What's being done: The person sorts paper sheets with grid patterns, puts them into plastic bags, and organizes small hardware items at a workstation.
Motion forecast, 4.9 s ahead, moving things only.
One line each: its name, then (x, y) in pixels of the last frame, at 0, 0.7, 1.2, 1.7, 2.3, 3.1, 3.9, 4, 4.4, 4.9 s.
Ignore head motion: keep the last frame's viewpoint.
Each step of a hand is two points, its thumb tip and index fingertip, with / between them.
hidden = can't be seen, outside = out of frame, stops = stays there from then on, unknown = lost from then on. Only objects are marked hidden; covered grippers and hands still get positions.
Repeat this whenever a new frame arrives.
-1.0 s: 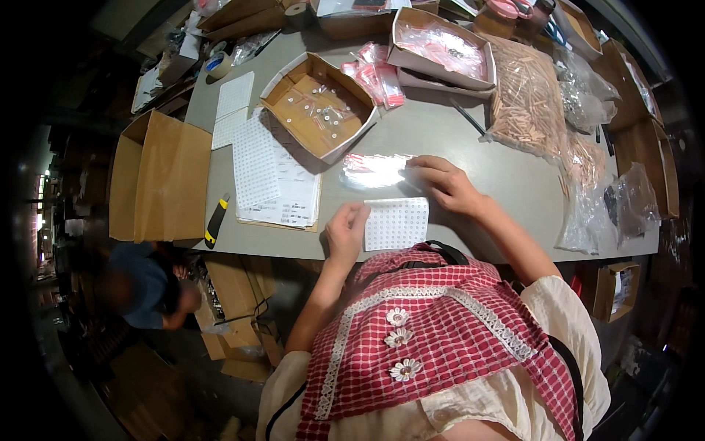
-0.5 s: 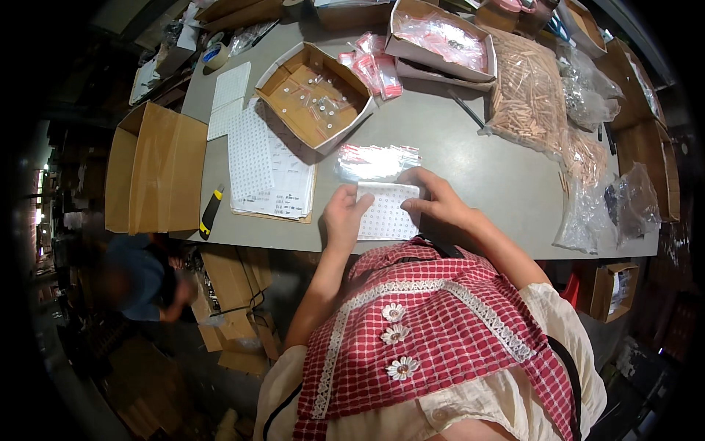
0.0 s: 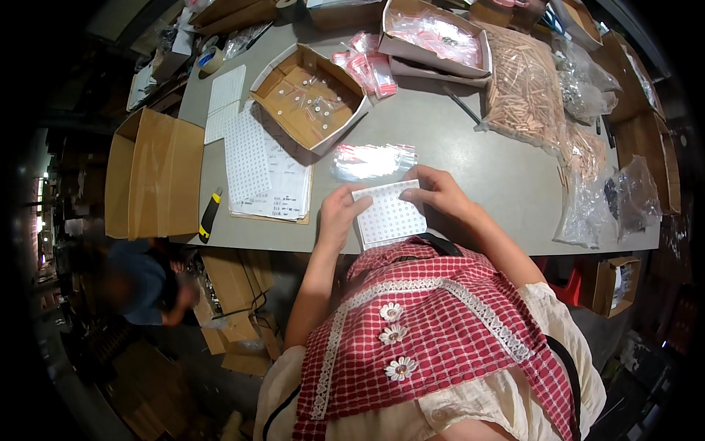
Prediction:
small clear zip bag: hidden hidden hidden hidden hidden hidden (380, 155) (388, 154) (440, 145) (440, 145)
left hand: (368, 196)/(367, 192) (368, 201)/(366, 199) (360, 201)/(357, 202) stops
right hand: (404, 192)/(405, 190) (413, 196)/(405, 182) (410, 157)/(412, 154) (403, 140)/(408, 132) (416, 162)/(415, 153) (400, 160)/(402, 155) (393, 161)/(395, 152) (401, 156)/(404, 146) (385, 195)/(377, 182) (390, 161)/(394, 158)

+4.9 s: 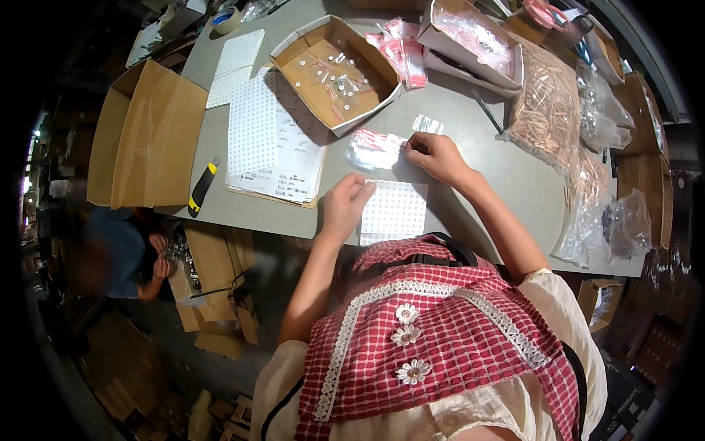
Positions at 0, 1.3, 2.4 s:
right hand: (408, 155)/(411, 151) (391, 188)/(391, 172) (420, 147)/(426, 140)

